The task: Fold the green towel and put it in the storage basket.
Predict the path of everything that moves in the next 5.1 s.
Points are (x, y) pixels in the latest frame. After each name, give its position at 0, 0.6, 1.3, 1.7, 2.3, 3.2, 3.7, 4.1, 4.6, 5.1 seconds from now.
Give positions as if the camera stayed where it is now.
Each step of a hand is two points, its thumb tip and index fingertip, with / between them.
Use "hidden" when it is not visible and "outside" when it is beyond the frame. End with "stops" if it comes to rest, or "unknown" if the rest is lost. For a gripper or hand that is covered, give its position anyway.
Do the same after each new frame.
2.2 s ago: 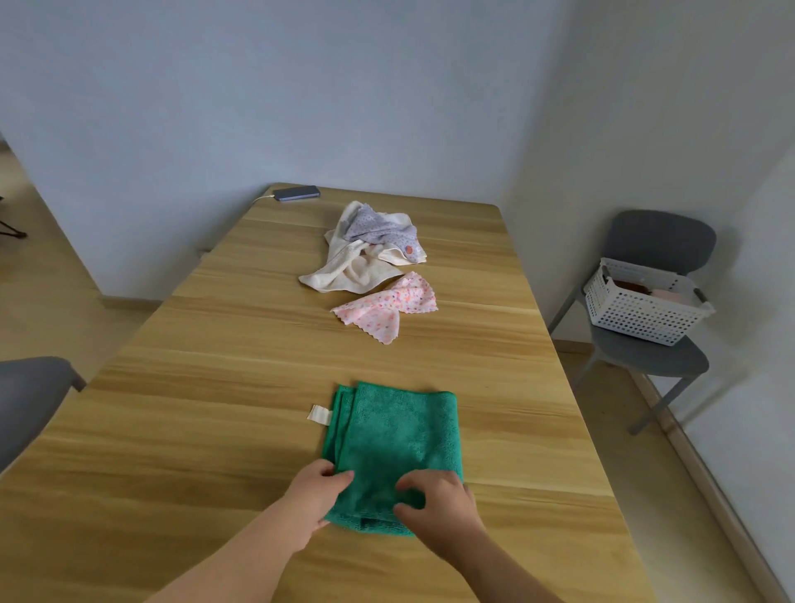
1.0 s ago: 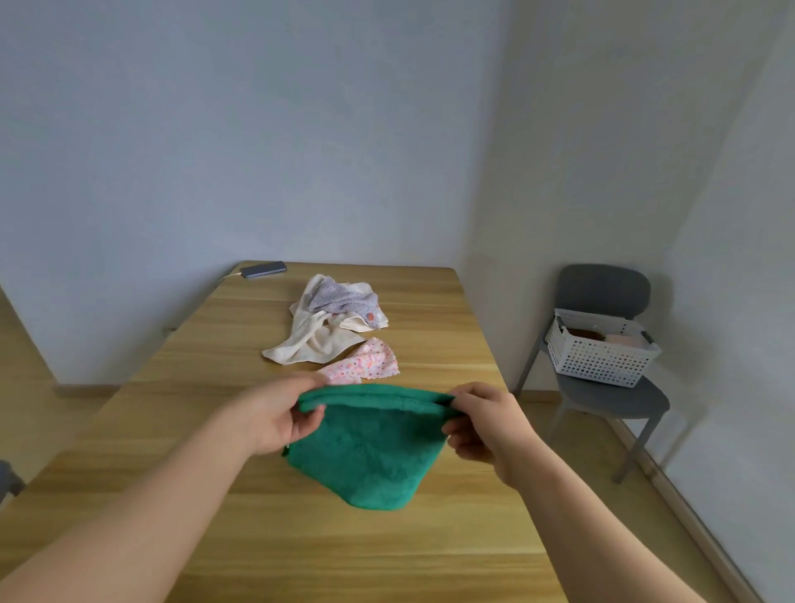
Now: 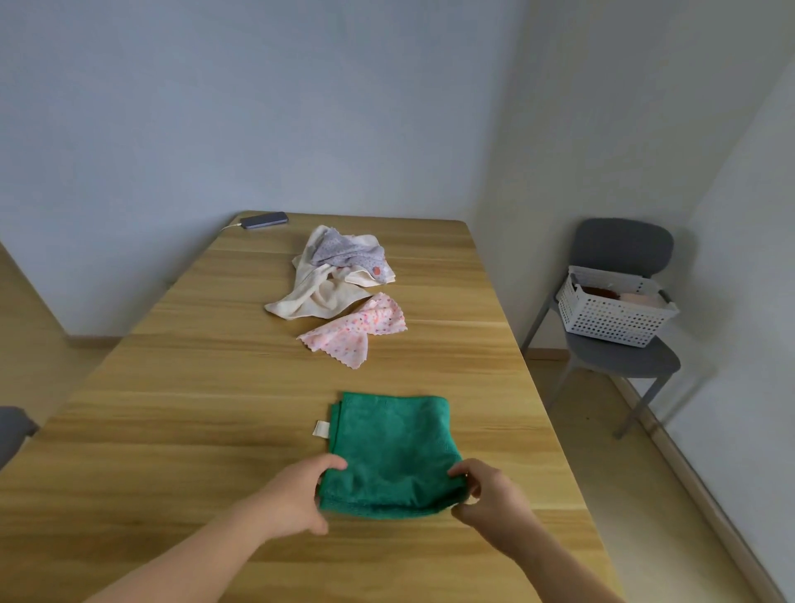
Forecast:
green towel: (391, 454) (378, 458) (375, 462) (379, 470) (395, 492) (748, 560) outside (743, 318) (666, 281) (615, 298)
left hand: (330, 528)/(349, 464) (333, 449)/(333, 444) (326, 459)/(325, 455) (327, 438)/(315, 449) (339, 453)/(336, 460) (751, 490)/(727, 488) outside (741, 304)/(741, 307) (662, 272)/(663, 268) (594, 277)/(593, 273)
right hand: (452, 503)/(444, 468) (420, 509)/(418, 461) (426, 459)/(427, 465) (434, 470)/(433, 476) (437, 489)/(437, 486) outside/(785, 542) outside (765, 314)/(760, 304) (690, 262)/(692, 262) (641, 299)/(641, 292)

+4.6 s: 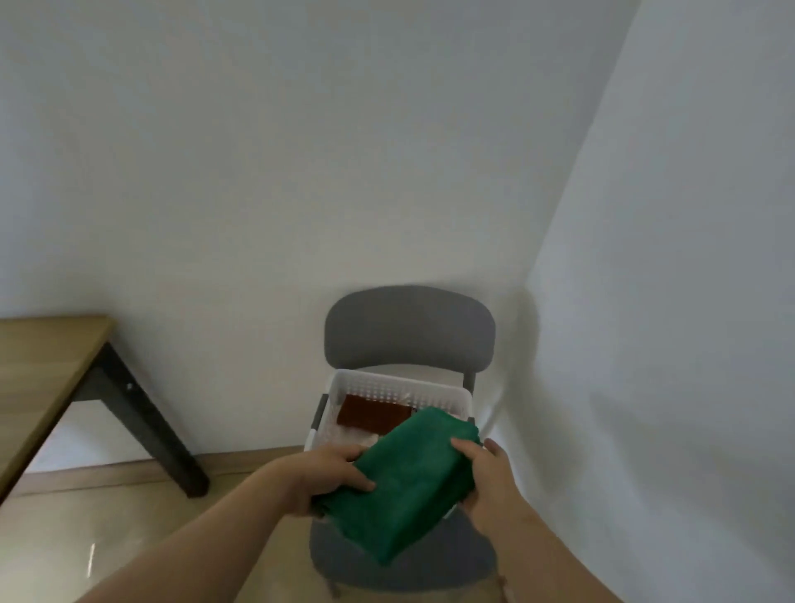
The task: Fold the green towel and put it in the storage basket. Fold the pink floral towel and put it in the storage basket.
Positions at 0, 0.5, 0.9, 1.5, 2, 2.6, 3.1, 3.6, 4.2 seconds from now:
green towel: (404, 482) (383, 445) (380, 473) (385, 446) (380, 465) stops
left hand: (371, 487)/(388, 463) (340, 416)/(342, 403) (335, 443)/(337, 438) (361, 412)/(367, 407) (330, 570)/(334, 568) outside unknown
right hand: (447, 443)/(465, 428) (416, 458)/(417, 443) (409, 463)/(408, 468) (417, 441)/(421, 443) (389, 580)/(393, 597) outside unknown

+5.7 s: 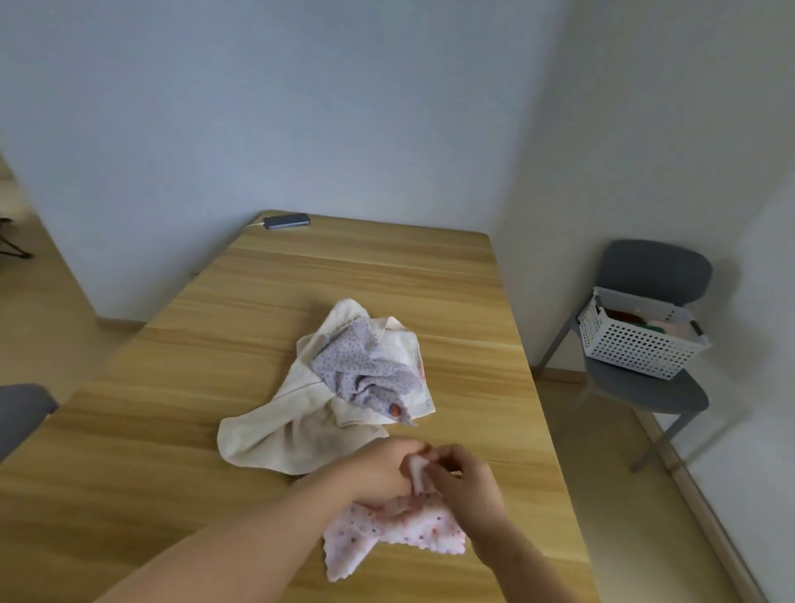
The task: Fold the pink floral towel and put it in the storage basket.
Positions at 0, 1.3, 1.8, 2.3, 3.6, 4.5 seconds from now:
pink floral towel: (395, 522) (460, 470) (462, 397) (460, 523) (453, 505) (460, 503)
left hand: (420, 478)/(440, 466) (392, 393)/(403, 407) (382, 339)/(405, 322) (378, 547)/(389, 552) (388, 469)/(384, 445) (398, 501)/(407, 447)
right hand: (430, 471)/(423, 469) (498, 418)/(507, 437) (563, 376)/(552, 367) (529, 581)/(524, 592) (533, 514)/(527, 525) (536, 525)/(545, 508)

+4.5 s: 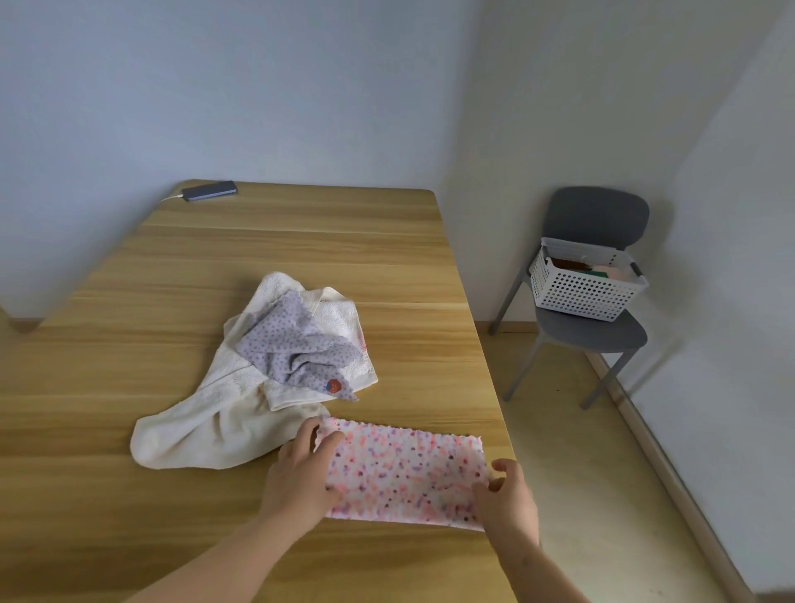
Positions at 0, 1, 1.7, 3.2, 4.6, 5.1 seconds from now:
pink floral towel: (402, 474) (368, 498) (358, 493) (307, 547) (793, 473) (689, 290)
left hand: (337, 482)/(345, 425) (312, 519)/(330, 490) (325, 518)/(324, 497) (321, 515)/(328, 528) (766, 461)/(776, 452) (668, 281)/(672, 275)
right hand: (479, 484)/(489, 466) (413, 467)/(419, 474) (361, 518)/(353, 523) (323, 572)/(342, 530) outside (712, 296)/(724, 292)

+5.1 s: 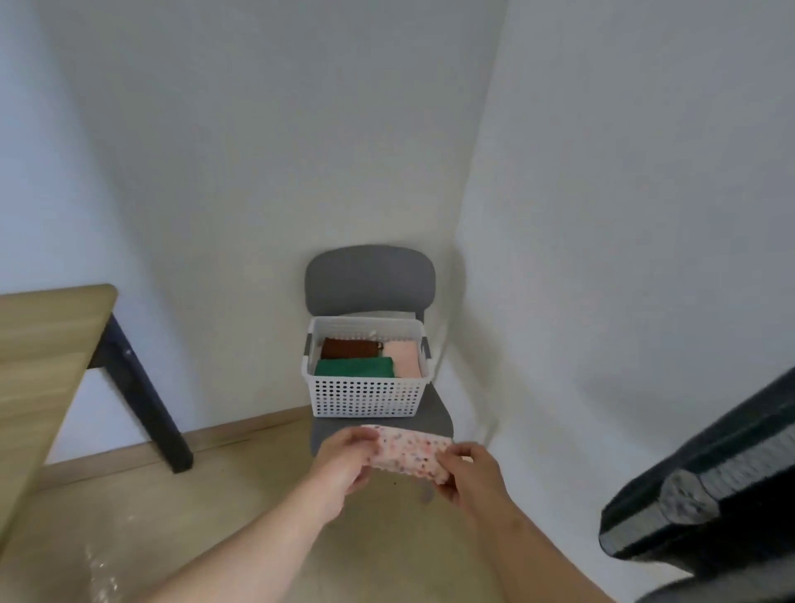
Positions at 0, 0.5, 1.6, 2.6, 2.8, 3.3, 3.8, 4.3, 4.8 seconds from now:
pink floral towel: (407, 453) (398, 338) (389, 339) (386, 345) (381, 343) (395, 344) stops
left hand: (375, 445)/(378, 436) (375, 336)/(381, 331) (368, 341)/(373, 341) (332, 343)/(327, 328) (350, 345)/(350, 331) (363, 342)/(364, 340) (366, 338)/(368, 335) (267, 563)/(278, 560) outside
right hand: (436, 463)/(444, 460) (417, 339)/(421, 335) (405, 335)/(405, 336) (395, 343)/(398, 342) (387, 356)/(381, 344) (383, 342)/(377, 340) (387, 348)/(384, 341) (307, 561)/(296, 554) outside

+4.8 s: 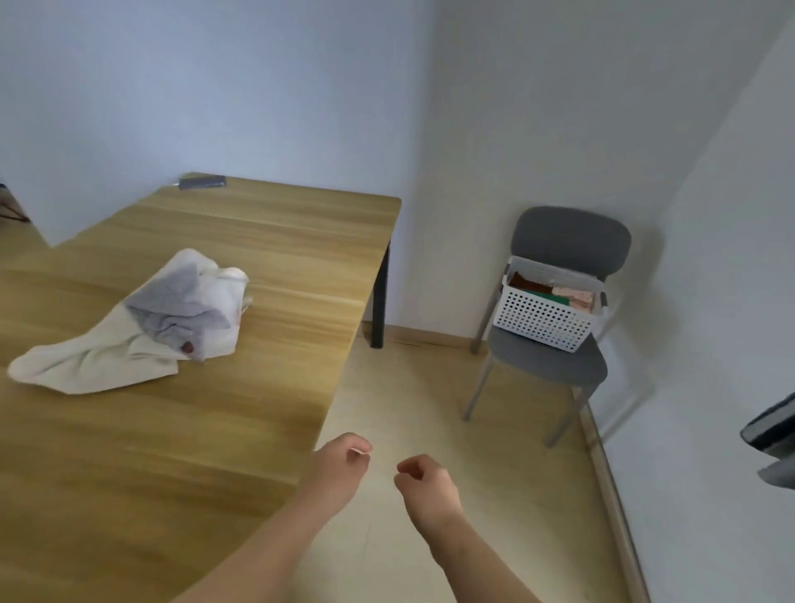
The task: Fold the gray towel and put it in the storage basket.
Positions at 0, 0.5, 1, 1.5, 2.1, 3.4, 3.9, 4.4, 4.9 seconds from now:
gray dotted towel: (176, 311) (176, 311) (176, 311) (157, 296) (162, 413) (183, 445) (206, 429) (234, 428) (222, 442)
left hand: (364, 457)/(375, 454) (237, 503)/(252, 493) (177, 350)/(197, 327) (182, 321)/(168, 311) (147, 353)/(156, 339) (117, 454)/(107, 459) (153, 374)/(159, 374) (193, 366)/(204, 346) (174, 444)/(200, 420)
right hand: (405, 475)/(397, 465) (297, 551)/(290, 540) (214, 429)/(207, 421) (206, 393)/(205, 381) (191, 357)/(195, 352) (235, 507)/(215, 514) (273, 417)/(267, 434) (303, 417)/(327, 408) (257, 473)/(264, 463)

